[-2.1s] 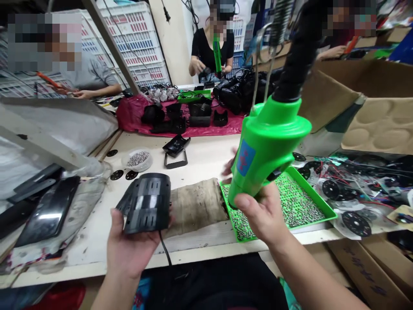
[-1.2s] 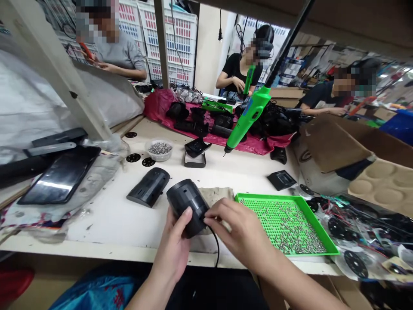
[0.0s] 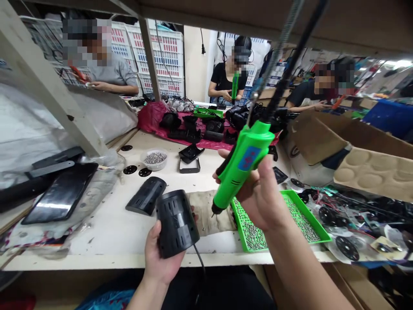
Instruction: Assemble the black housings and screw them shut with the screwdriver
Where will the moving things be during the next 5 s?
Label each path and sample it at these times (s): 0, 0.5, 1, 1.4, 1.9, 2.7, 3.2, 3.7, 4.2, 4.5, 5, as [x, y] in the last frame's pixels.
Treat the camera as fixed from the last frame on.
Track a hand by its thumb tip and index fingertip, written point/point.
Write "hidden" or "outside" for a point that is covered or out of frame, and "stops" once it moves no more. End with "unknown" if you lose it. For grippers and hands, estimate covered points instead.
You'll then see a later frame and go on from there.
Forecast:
green electric screwdriver: [242, 166] [241, 171] [293, 178] [292, 212] [281, 211] [255, 139] stops
black housing with cord: [176, 222] [181, 219] [188, 219] [189, 218] [189, 222] [144, 237] [154, 222] [159, 213] [174, 209] [188, 202] [187, 200]
black U-shaped bracket: [189, 168] [189, 168] [189, 168] [189, 168] [189, 168] [189, 168] [187, 168] [204, 191] [198, 197] [197, 198] [195, 200]
left hand: [159, 217]/[176, 205] [170, 212]/[173, 202] [181, 206]/[185, 202] [186, 208]/[186, 200] [180, 210]/[184, 201] [109, 233]/[160, 196] unknown
right hand: [266, 152]/[224, 155] [270, 152]/[221, 165] [251, 194]/[245, 178] [225, 229]/[219, 209] [267, 226]/[244, 202] [253, 170]/[272, 150] [182, 172]/[184, 167] [207, 184]/[214, 195] [205, 191]/[212, 205] [203, 195]/[211, 206] [200, 200]/[207, 207]

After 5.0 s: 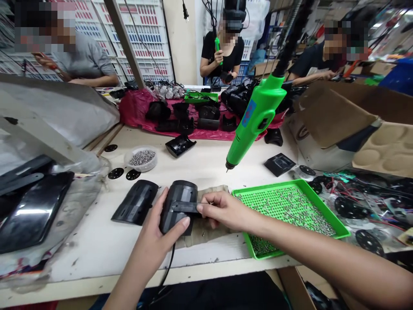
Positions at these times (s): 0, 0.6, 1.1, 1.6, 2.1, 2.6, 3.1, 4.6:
green electric screwdriver: [255, 121] [259, 122] [328, 165] [314, 257] [293, 244] [284, 199] [183, 68] [298, 144]
left hand: [184, 215]/[166, 188] [195, 244]/[204, 238] [206, 255]/[209, 258] [187, 258]/[182, 241] [179, 258]/[177, 242] [165, 257]/[165, 237] [181, 229]/[169, 204] [182, 238]/[165, 211]
right hand: [193, 209]/[203, 215] [235, 142]/[242, 128] [298, 191]/[273, 168] unknown

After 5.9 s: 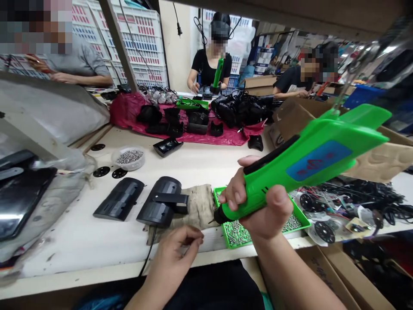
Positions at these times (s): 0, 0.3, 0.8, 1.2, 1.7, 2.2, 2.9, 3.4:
green electric screwdriver: [297, 168] [302, 173] [299, 172] [287, 170] [309, 165] [322, 164] [290, 164] [281, 160]
black housing with cord: [159, 201] [159, 201] [159, 201] [159, 201] [158, 191] [166, 227] stops
black U-shaped bracket: [174, 200] [174, 200] [174, 200] [174, 200] [162, 215] [149, 231] stops
left hand: [195, 237]/[198, 240] [190, 236]/[191, 215] [190, 238]/[192, 213] [190, 238]/[193, 213] [185, 206]/[194, 189] [143, 235]/[141, 232] [154, 228]/[154, 213] [153, 228]/[154, 228]
right hand: [278, 187]/[246, 163] [283, 208]/[234, 171] [268, 200]/[228, 172] [260, 196]/[225, 171] [298, 178]/[263, 159] [313, 163]/[272, 147] [227, 160]/[208, 149] [213, 170]/[198, 155]

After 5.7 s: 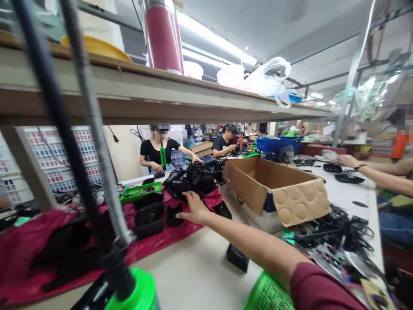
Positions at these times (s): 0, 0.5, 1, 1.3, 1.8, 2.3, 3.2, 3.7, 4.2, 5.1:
green electric screwdriver: [134, 294] [134, 294] [134, 294] [134, 294] [134, 294] [134, 294] [134, 294] [185, 273] [192, 269] [264, 303]
black housing with bracket and cord: hidden [185, 208] outside outside hidden hidden hidden hidden hidden hidden
right hand: [176, 214]/[181, 194] [190, 221]/[189, 214] outside outside outside unknown

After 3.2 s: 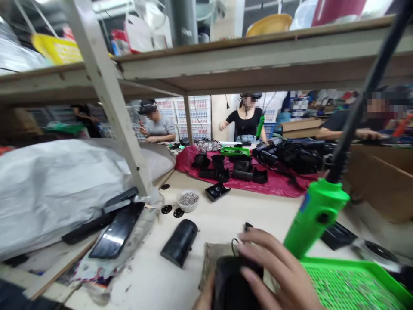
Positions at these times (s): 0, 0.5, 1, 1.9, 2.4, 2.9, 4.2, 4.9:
green electric screwdriver: [313, 217] [292, 210] [302, 212] [380, 256] [338, 238] [314, 255] [376, 281] outside
black housing with bracket and cord: [237, 282] hidden hidden [231, 287] [232, 287] [238, 290] [228, 280] [225, 282]
right hand: [236, 260]/[231, 244] [311, 208]/[276, 194] [304, 213]/[281, 194] [318, 265]/[290, 226] [317, 246]/[291, 218] [273, 272]/[254, 232] [332, 300]/[297, 248] outside/[302, 278]

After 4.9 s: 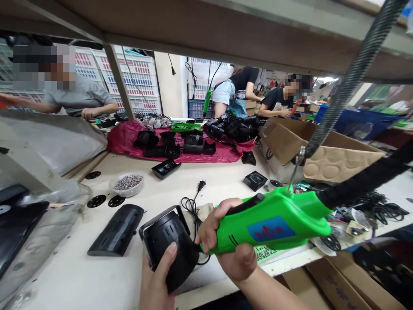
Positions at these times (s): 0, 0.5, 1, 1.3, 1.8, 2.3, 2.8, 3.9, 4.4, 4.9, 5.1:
green electric screwdriver: [268, 224] [285, 210] [284, 209] [283, 209] [275, 197] [269, 199] [261, 224] hidden [182, 265] [242, 216] [232, 173]
black housing with bracket and cord: [170, 250] [171, 250] [171, 245] [166, 248] [168, 250] [164, 248] [145, 255] [161, 247] [165, 243] stops
left hand: [173, 236]/[161, 227] [175, 237]/[162, 226] [168, 236]/[161, 227] [163, 239]/[158, 227] [165, 243]/[162, 226] [159, 239]/[164, 227] [124, 254]/[147, 234] [162, 241]/[154, 227] [167, 236]/[160, 226] [161, 239]/[157, 226] [159, 240]/[159, 228]
right hand: [247, 260]/[221, 219] [279, 231]/[241, 197] unknown

